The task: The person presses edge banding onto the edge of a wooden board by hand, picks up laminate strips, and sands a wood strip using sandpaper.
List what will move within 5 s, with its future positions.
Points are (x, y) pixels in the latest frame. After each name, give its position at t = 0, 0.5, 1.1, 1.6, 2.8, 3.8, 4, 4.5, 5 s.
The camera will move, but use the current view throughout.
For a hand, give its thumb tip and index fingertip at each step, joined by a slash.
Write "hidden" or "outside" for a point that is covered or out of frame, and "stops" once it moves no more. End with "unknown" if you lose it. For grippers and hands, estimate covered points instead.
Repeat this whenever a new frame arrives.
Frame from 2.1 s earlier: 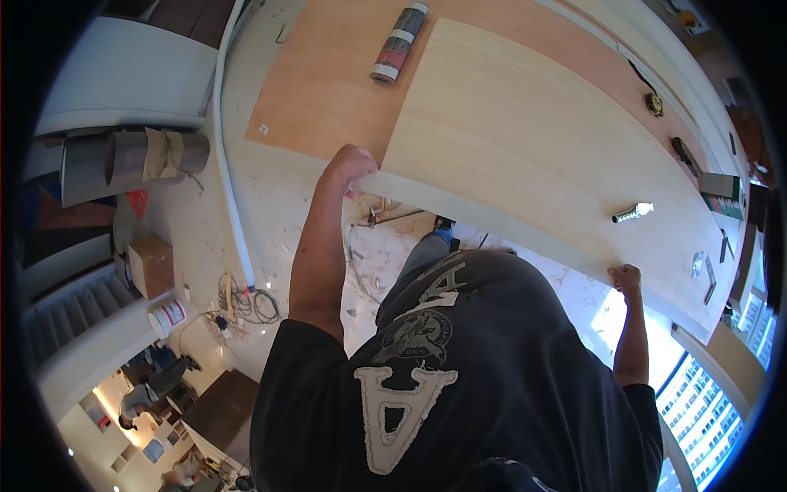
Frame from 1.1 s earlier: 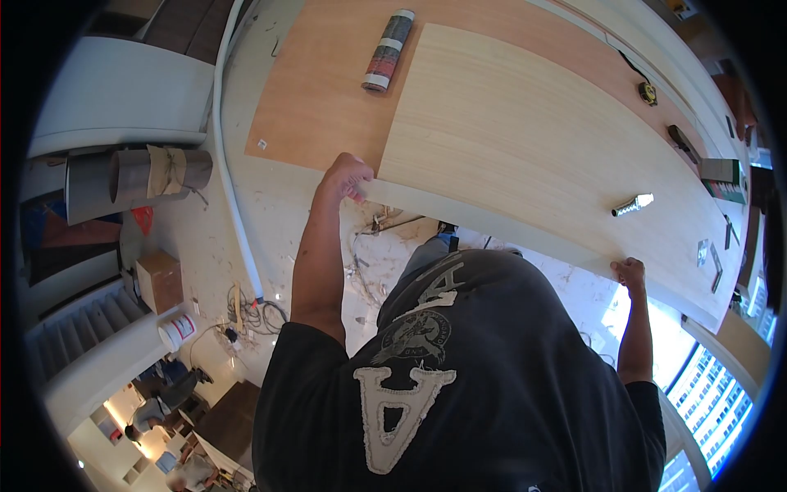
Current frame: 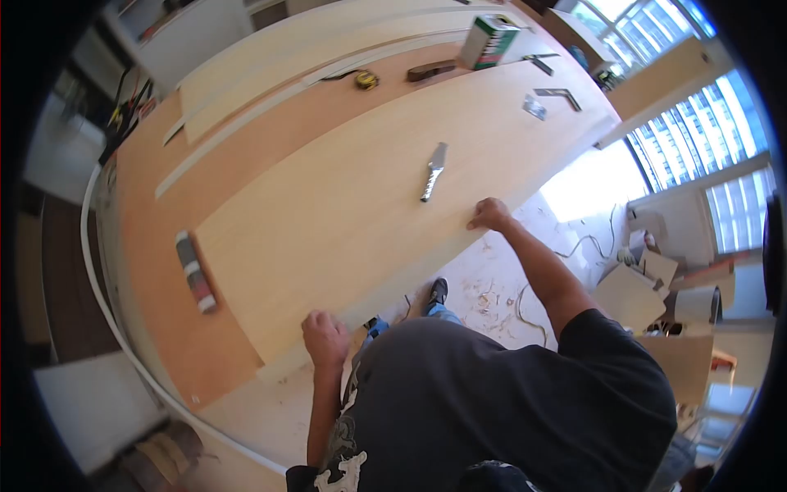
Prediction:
long pale edge banding strip with gray back: (461, 242) (499, 213) (549, 180) (561, 167) (597, 141) (601, 131) (611, 134) (620, 156) (663, 119)
left hand: (338, 323)/(327, 318) (409, 289)/(400, 276) (505, 236)/(502, 225) (538, 194)/(539, 184) (597, 158)/(596, 151) (598, 136)/(597, 128) (609, 137)/(609, 131) (621, 139)/(618, 138) (659, 123)/(658, 121)
right hand: (470, 228)/(478, 218) (493, 244)/(502, 249) (534, 307)/(538, 312) (543, 300)/(543, 304) (605, 243)/(604, 249) (623, 136)/(618, 142) (626, 122)/(621, 124) (651, 115)/(650, 119) (670, 112)/(663, 111)

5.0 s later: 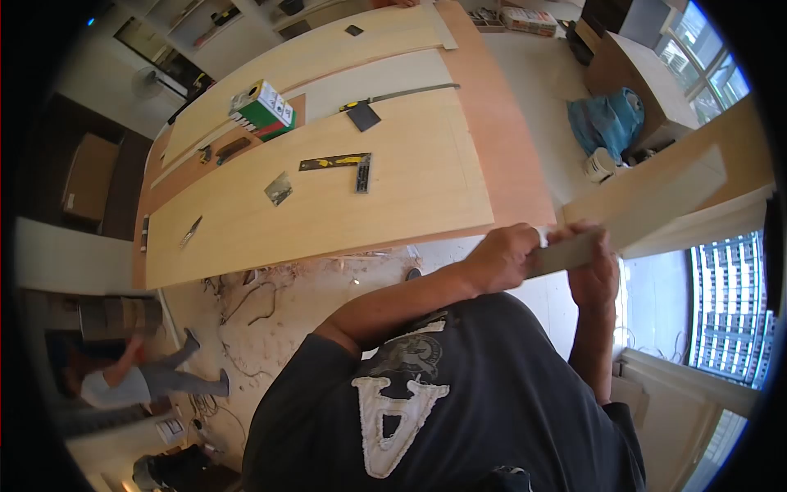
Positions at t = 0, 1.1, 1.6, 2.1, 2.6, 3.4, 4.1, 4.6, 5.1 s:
long pale edge banding strip with gray back: (559, 255) (659, 315) (642, 399) outside outside outside outside outside outside
left hand: (541, 260)/(530, 254) (537, 336)/(537, 329) (557, 407)/(549, 391) (481, 436)/(485, 427) (506, 471)/(506, 462) outside outside outside (544, 474)/(540, 475)

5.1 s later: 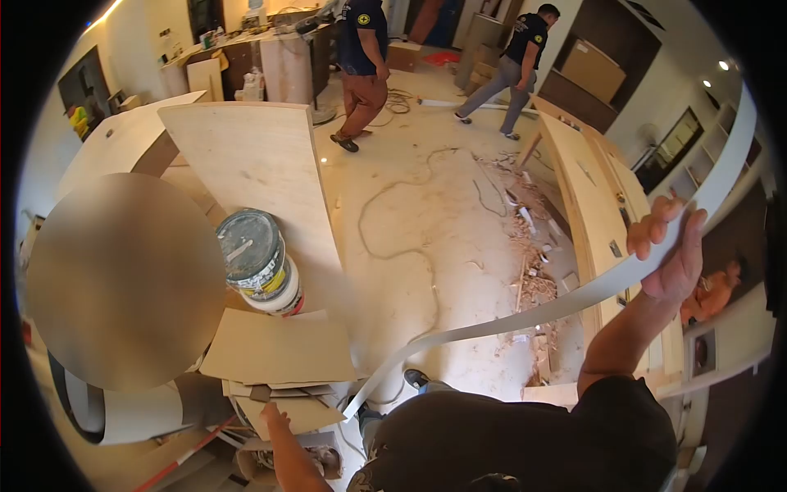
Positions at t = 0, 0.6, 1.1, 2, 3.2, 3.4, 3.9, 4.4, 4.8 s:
long pale edge banding strip with gray back: (559, 307) (501, 353) (458, 352) (427, 354) (622, 370) (628, 370) (655, 348) (662, 363) (660, 365)
short dark brown wood laminate strip: (261, 394) (262, 393) (261, 390) (242, 419) (598, 342) (611, 337) (670, 370) (678, 339) (671, 331)
left hand: (283, 411)/(276, 405) (276, 402)/(273, 401) (269, 399)/(270, 400) (252, 446)/(253, 449) (561, 336)/(561, 327) (583, 317)/(579, 307) (639, 414)/(649, 408) (646, 392)/(657, 350) (628, 385)/(643, 348)
right hand: (703, 214)/(673, 210) (704, 269)/(673, 270) (671, 268)/(659, 272) (613, 248)/(584, 245) (623, 354)/(624, 336) (633, 354)/(633, 340) (659, 347)/(642, 337) (654, 360)/(648, 348) (652, 362)/(648, 349)

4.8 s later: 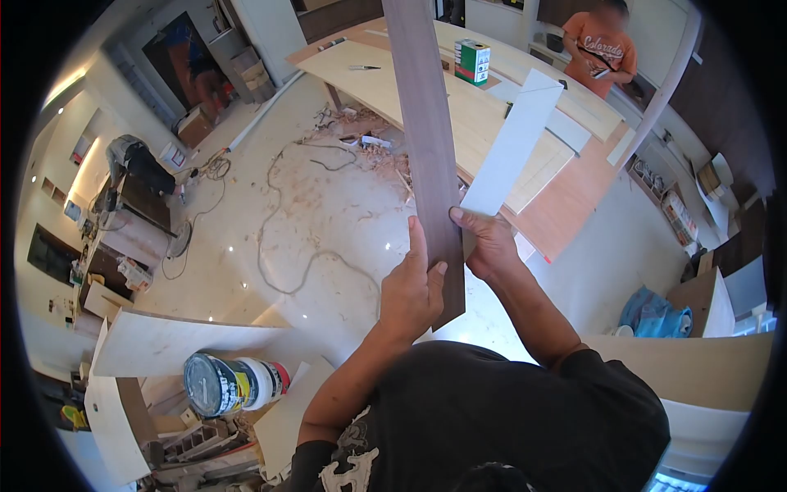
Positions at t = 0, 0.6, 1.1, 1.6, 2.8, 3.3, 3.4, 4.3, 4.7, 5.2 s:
long pale edge banding strip with gray back: (487, 194) (555, 155) (632, 168) (633, 274) (616, 166) (506, 19) (505, 25) (487, 98) (488, 106) (506, 54)
short dark brown wood laminate strip: (430, 160) (457, 144) (473, 150) (415, 151) (328, 154) (336, 127) (339, 127) (355, 123) (373, 111) (390, 93)
left hand: (441, 268)/(408, 219) (465, 283)/(437, 234) (461, 234)/(463, 227) (411, 199)/(415, 197) (332, 172)/(335, 174) (344, 141)/(345, 143) (346, 140)/(348, 142) (362, 136)/(364, 139) (380, 125)/(381, 128) (396, 109)/(397, 111)
right hand: (456, 210)/(450, 195) (475, 192)/(473, 178) (520, 194)/(511, 190) (765, 222)/(755, 199) outside outside outside (444, 134)/(443, 123) (508, 162)/(517, 148) (474, 91)/(485, 82)

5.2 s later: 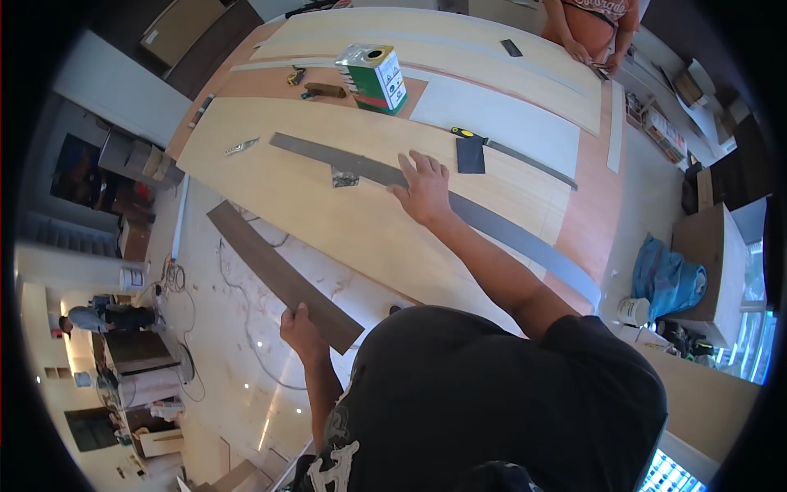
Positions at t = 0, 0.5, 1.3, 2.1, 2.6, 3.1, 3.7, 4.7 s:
long pale edge banding strip with gray back: (461, 207) (357, 291) stops
short dark brown wood laminate strip: (279, 278) (264, 255) (302, 171) (370, 179) (322, 182) (299, 189) (276, 218) (297, 192)
black sandpaper piece: (471, 155) (468, 153) (321, 201) (316, 256) (332, 251) (305, 238) (216, 184) (264, 188)
left hand: (302, 305)/(305, 303) (304, 317)/(308, 323) (342, 267)/(302, 240) (324, 278)/(297, 250) (358, 275)/(306, 245) (332, 261)/(275, 227) (244, 204)/(207, 183) (270, 211)/(221, 174)
right hand: (401, 187)/(412, 157) (464, 164)/(486, 149) (324, 220)/(323, 211) (361, 193)/(379, 177) (315, 200)/(323, 171) (296, 213)/(299, 175) (275, 240)/(273, 193) (249, 133)/(259, 128)

